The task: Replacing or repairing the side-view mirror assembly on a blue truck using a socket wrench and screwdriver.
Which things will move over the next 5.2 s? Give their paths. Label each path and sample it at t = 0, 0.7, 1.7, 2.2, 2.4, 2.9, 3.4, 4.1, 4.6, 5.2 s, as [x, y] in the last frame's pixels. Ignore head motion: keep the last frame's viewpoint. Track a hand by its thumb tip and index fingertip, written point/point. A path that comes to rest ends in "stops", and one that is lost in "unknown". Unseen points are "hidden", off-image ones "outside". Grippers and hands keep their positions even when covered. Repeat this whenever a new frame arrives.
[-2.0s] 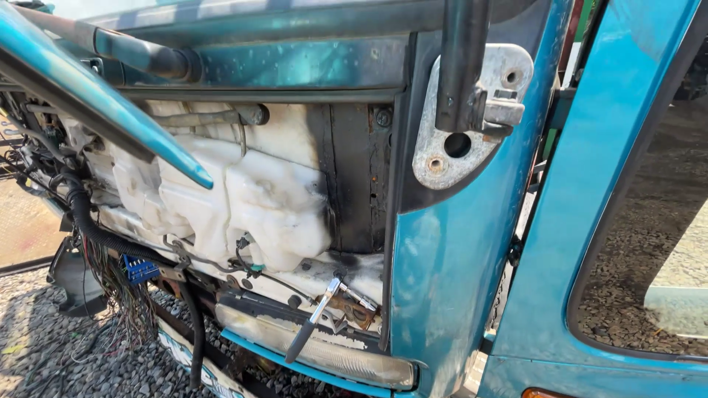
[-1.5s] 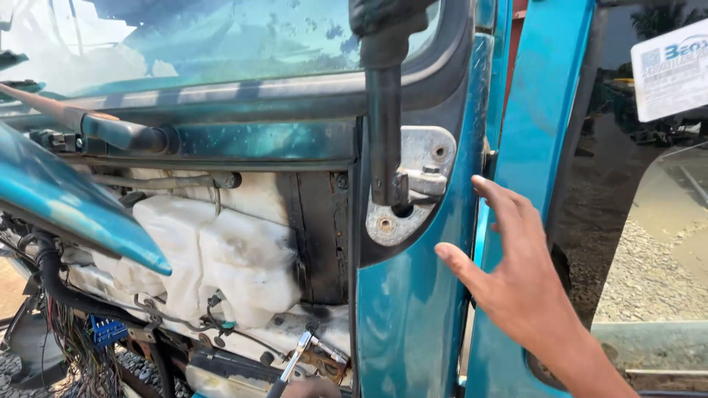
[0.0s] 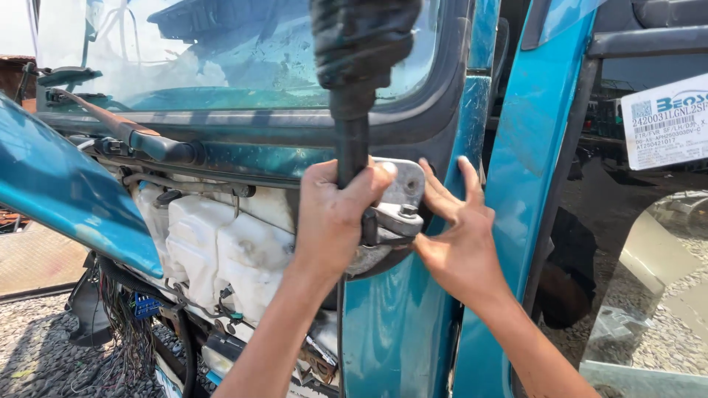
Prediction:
gray metal mirror bracket: [393, 212] [376, 216] [408, 228] [401, 235] [411, 234] [422, 236] [419, 234] [419, 236] [422, 237] [425, 230]
black tubular mirror arm: [352, 122] [333, 127] [319, 126] [306, 130] [308, 129] [310, 140] stops
left hand: [388, 166]/[381, 194] [369, 168]/[373, 196] [353, 167]/[347, 200] [344, 168]/[341, 200] [346, 165]/[342, 199] [342, 247]/[355, 245] [372, 243]/[381, 250] [369, 237]/[395, 250] [361, 236]/[398, 258] [383, 235]/[391, 260]
right hand: [406, 229]/[417, 171] [364, 265]/[402, 174] [389, 220]/[387, 164] [367, 207]/[385, 209] [365, 203]/[386, 202] [374, 208]/[381, 192] [363, 207]/[379, 202] [372, 205]/[387, 203] [376, 208]/[392, 207] [377, 202]/[401, 200]

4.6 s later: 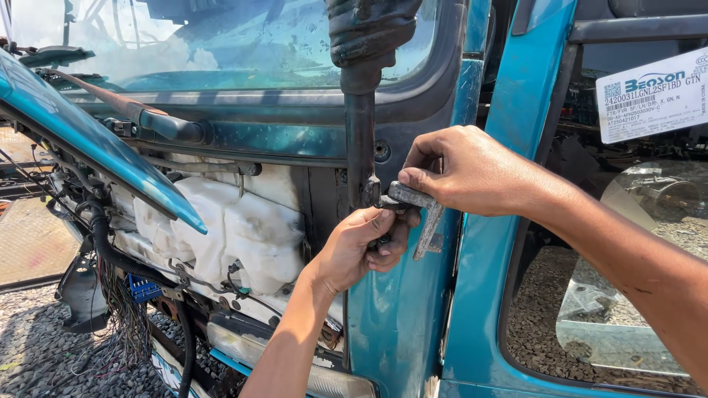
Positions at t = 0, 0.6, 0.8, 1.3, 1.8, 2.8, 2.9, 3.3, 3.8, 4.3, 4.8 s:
left hand: [386, 203]/[419, 225] [405, 204]/[410, 229] [401, 204]/[406, 228] [385, 198]/[409, 225] [386, 198]/[408, 223] [393, 203]/[415, 218] [392, 203]/[413, 219] [382, 204]/[394, 217] [385, 210]/[405, 224] [389, 209]/[400, 222] [374, 205]/[399, 225]
right hand: [400, 177]/[412, 178] [400, 172]/[420, 171] [401, 172]/[413, 169] [404, 175]/[414, 174] [403, 175]/[414, 176] [400, 176]/[408, 174] [400, 174]/[407, 172] [399, 176]/[403, 175] [396, 179]/[397, 163] [392, 174]/[406, 173] [397, 179]/[405, 178]

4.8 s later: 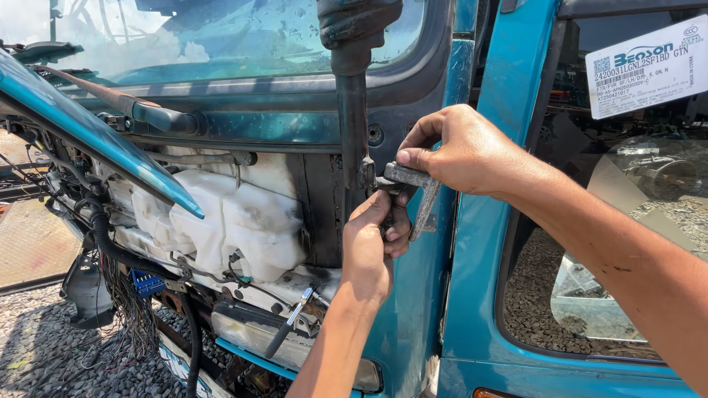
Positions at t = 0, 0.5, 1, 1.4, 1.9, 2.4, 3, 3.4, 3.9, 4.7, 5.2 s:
metal pivot bolt with spring: [386, 219] [378, 225] [376, 206] [376, 205] [375, 203] [377, 203] [379, 202] [380, 201] hidden hidden hidden
left hand: [375, 185]/[400, 205] [387, 197]/[412, 202] [393, 191]/[401, 208] [383, 191]/[408, 203] [396, 186]/[393, 192] [376, 184]/[399, 201] [389, 185]/[400, 199] [394, 190]/[401, 197] [391, 186]/[404, 188] [395, 187]/[403, 193] [393, 186]/[407, 199]

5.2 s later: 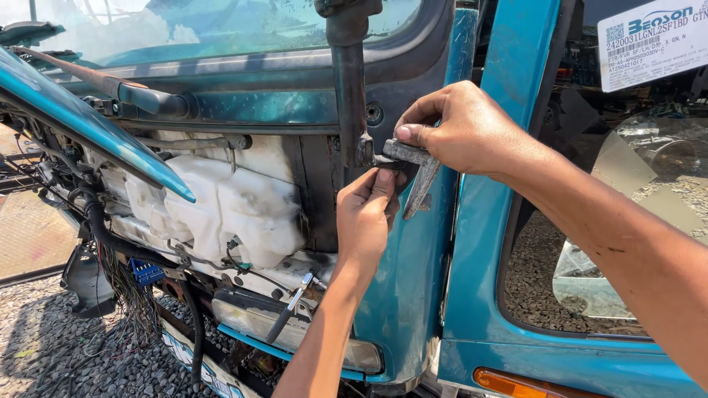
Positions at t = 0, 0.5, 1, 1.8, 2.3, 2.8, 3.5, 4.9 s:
gray metal mirror bracket: [421, 169] [424, 165] [416, 164] [420, 169] [425, 168] [427, 167] [424, 168] [468, 153]
metal pivot bolt with spring: hidden hidden hidden [376, 183] [382, 184] [383, 183] [384, 183] [392, 178]
left hand: [388, 168]/[403, 181] [382, 163]/[411, 188] [377, 163]/[393, 179] [394, 166]/[396, 162] [396, 171]/[400, 176] [398, 168]/[401, 165] [399, 167]/[404, 172] [398, 179]/[408, 186]
right hand: [399, 129]/[402, 126] [401, 133]/[397, 128] [393, 125]/[406, 122] [388, 131]/[400, 129] [400, 129]/[394, 125] [412, 128]/[394, 117] [390, 125]/[403, 122] [484, 73]/[475, 76]

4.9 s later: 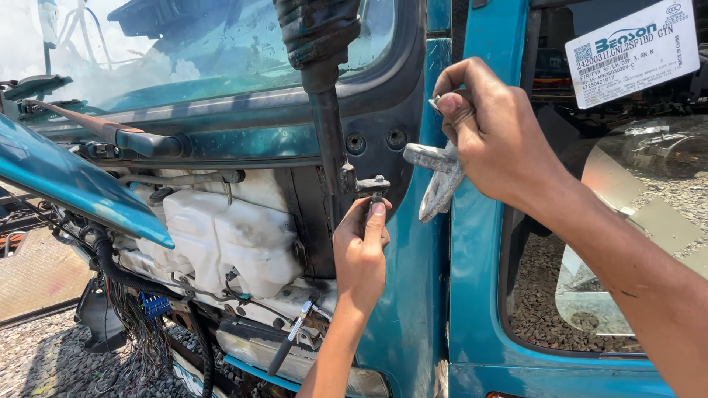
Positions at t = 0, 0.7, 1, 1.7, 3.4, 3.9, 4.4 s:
gray metal mirror bracket: [440, 175] outside outside outside hidden hidden hidden
metal pivot bolt with spring: [375, 201] outside outside outside [319, 294] [320, 286] hidden
left hand: [379, 203]/[392, 209] outside outside outside [317, 299]/[314, 298] [309, 292]/[307, 282] [415, 389]/[415, 371]
right hand: [447, 99]/[440, 101] [468, 382]/[458, 378] [464, 388]/[456, 379] outside/[464, 394] unknown

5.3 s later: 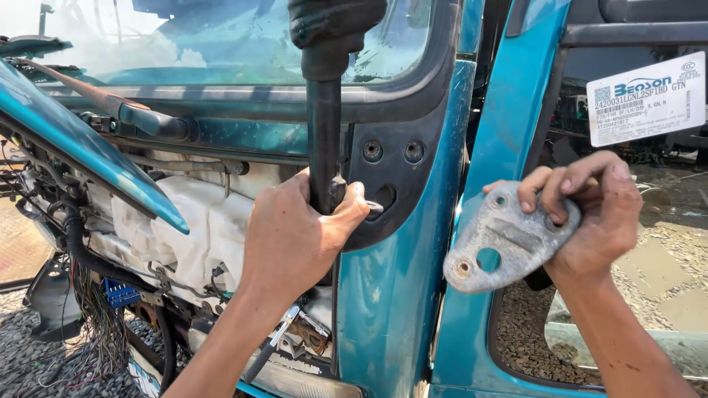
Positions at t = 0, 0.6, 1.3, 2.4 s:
gray metal mirror bracket: [510, 238] [401, 163] [395, 173] [381, 177]
black tubular mirror arm: [324, 99] [348, 103] [367, 107] [361, 109]
left hand: [366, 188]/[337, 204] [377, 193]/[352, 204] [380, 233]/[364, 194] [375, 230]/[341, 177]
right hand: [619, 165]/[567, 191] [427, 106]/[432, 75] [411, 121]/[417, 105] [395, 188]/[384, 164]

